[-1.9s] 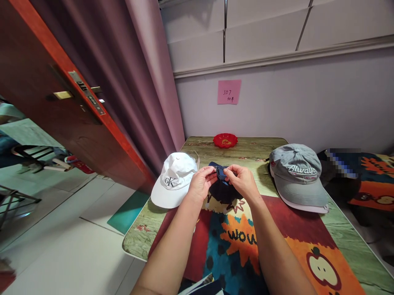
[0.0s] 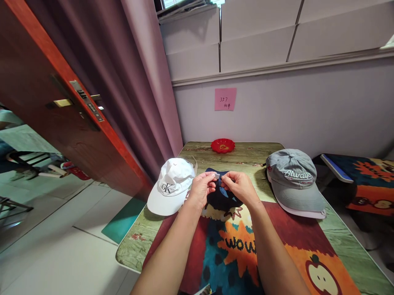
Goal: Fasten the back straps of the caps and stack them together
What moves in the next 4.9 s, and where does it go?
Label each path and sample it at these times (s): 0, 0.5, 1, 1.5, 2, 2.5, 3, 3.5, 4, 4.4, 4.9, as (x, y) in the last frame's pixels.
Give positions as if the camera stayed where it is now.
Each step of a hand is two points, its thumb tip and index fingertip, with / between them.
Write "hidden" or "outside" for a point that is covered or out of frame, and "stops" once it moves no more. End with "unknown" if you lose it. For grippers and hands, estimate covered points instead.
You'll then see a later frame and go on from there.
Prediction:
left hand: (217, 175)/(215, 175) (219, 176)/(218, 177) (216, 177)/(213, 178) (217, 178)/(214, 178) (216, 177)/(215, 178) (220, 181)/(216, 180) (218, 180)/(214, 180) (225, 179)/(220, 182) (226, 181)/(224, 182) (225, 180)/(221, 183) (222, 166)/(221, 176)
right hand: (222, 177)/(222, 184) (221, 179)/(222, 186) (223, 179)/(224, 184) (223, 180)/(223, 183) (224, 181)/(223, 184) (222, 181)/(223, 187) (228, 173)/(224, 180) (231, 177)/(231, 182) (229, 180)/(231, 186) (228, 179)/(231, 186) (225, 176)/(226, 183)

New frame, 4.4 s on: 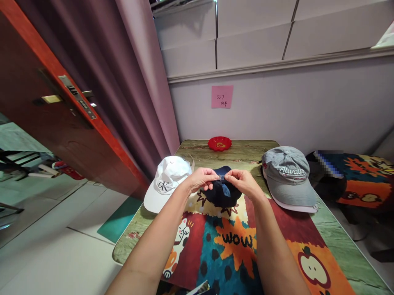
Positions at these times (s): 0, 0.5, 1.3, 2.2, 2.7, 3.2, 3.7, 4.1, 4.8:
navy baseball cap: (222, 189) (222, 188) (220, 176) (219, 177) (214, 176) (213, 175) (211, 179) stops
left hand: (222, 177)/(217, 180) (218, 164)/(217, 174) (219, 172)/(219, 173) (217, 170)/(215, 172) (212, 171)/(210, 175) (210, 165)/(205, 172) (205, 172)/(205, 169) (205, 170)/(201, 170) (207, 171)/(203, 172)
right hand: (225, 176)/(227, 183) (221, 173)/(222, 180) (221, 172)/(221, 175) (228, 173)/(230, 181) (219, 168)/(223, 177) (226, 170)/(225, 178) (205, 178)/(205, 168) (206, 176)/(206, 170) (207, 173)/(206, 171)

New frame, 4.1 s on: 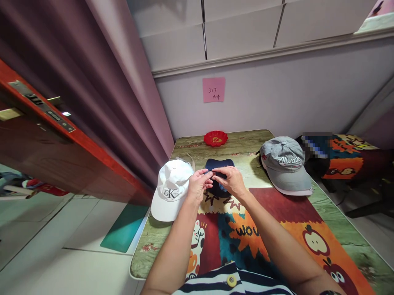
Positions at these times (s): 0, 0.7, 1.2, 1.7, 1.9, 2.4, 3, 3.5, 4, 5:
navy baseball cap: (219, 180) (219, 180) (219, 180) (220, 180) (220, 180) (219, 181) (218, 181) (219, 180) (219, 180) (227, 185)
left hand: (213, 172)/(207, 172) (214, 173)/(210, 174) (215, 172)/(210, 173) (214, 172)/(208, 173) (211, 172)/(206, 171) (215, 176)/(213, 173) (215, 178)/(217, 175) (215, 175)/(215, 177) (216, 180)/(216, 180) (192, 157)/(209, 159)
right hand: (213, 177)/(212, 172) (214, 174)/(213, 173) (215, 174)/(215, 173) (215, 177)/(216, 170) (221, 180)/(223, 176) (221, 179)/(218, 176) (219, 178)/(218, 177) (223, 178)/(225, 182) (223, 178)/(225, 183) (251, 157)/(241, 158)

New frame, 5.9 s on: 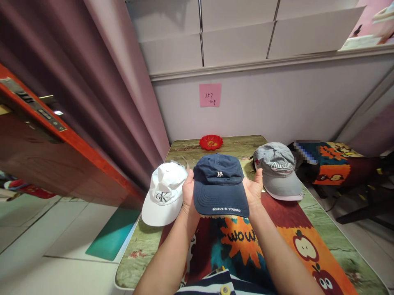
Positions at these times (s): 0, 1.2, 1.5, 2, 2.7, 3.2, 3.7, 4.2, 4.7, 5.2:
navy baseball cap: (220, 184) (226, 169) (278, 129) (276, 160) (276, 163) (277, 163) (279, 167) (281, 170) stops
white CK baseball cap: (164, 193) (164, 193) (164, 193) (164, 193) (164, 193) (164, 193) (164, 193) (164, 193) (167, 194) (175, 180)
left hand: (195, 167)/(211, 166) (208, 183)/(217, 187) (219, 204)/(219, 203) (219, 205)/(219, 203) (218, 205)/(219, 204) (218, 207)/(220, 205) (218, 208)/(221, 206) (182, 186)/(180, 183) (170, 180)/(165, 183) (169, 169)/(163, 175)
right hand: (259, 166)/(235, 162) (245, 174)/(243, 171) (296, 153)/(294, 149) (292, 179)/(292, 178) (291, 174)/(317, 174) (267, 175)/(301, 167) (267, 178)/(304, 174) (236, 180)/(247, 170) (228, 175)/(226, 176) (224, 171)/(220, 171)

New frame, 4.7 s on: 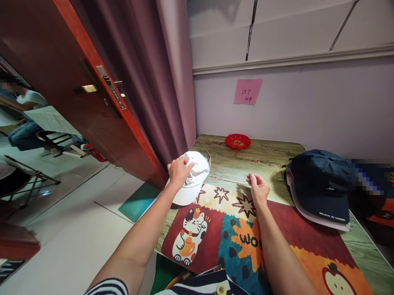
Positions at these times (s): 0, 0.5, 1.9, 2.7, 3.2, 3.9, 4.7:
white CK baseball cap: (188, 176) (199, 164) (246, 192) (243, 189) (247, 177) (242, 180) (246, 181)
left hand: (193, 164)/(188, 166) (196, 151)/(190, 156) (213, 164)/(240, 161) (218, 158)/(228, 161) (229, 168)/(231, 168) (234, 177)/(235, 177) (238, 181)/(235, 174)
right hand: (251, 174)/(249, 176) (249, 167)/(244, 167) (276, 167)/(253, 159) (276, 163)/(260, 160) (269, 178)/(267, 177) (247, 187)/(251, 182) (258, 171)/(255, 173)

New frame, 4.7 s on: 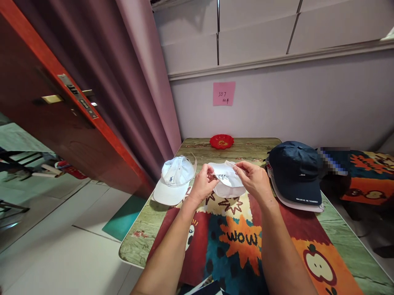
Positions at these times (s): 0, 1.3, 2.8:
right hand: (235, 168)/(233, 171) (227, 175)/(230, 181) (227, 178)/(227, 182)

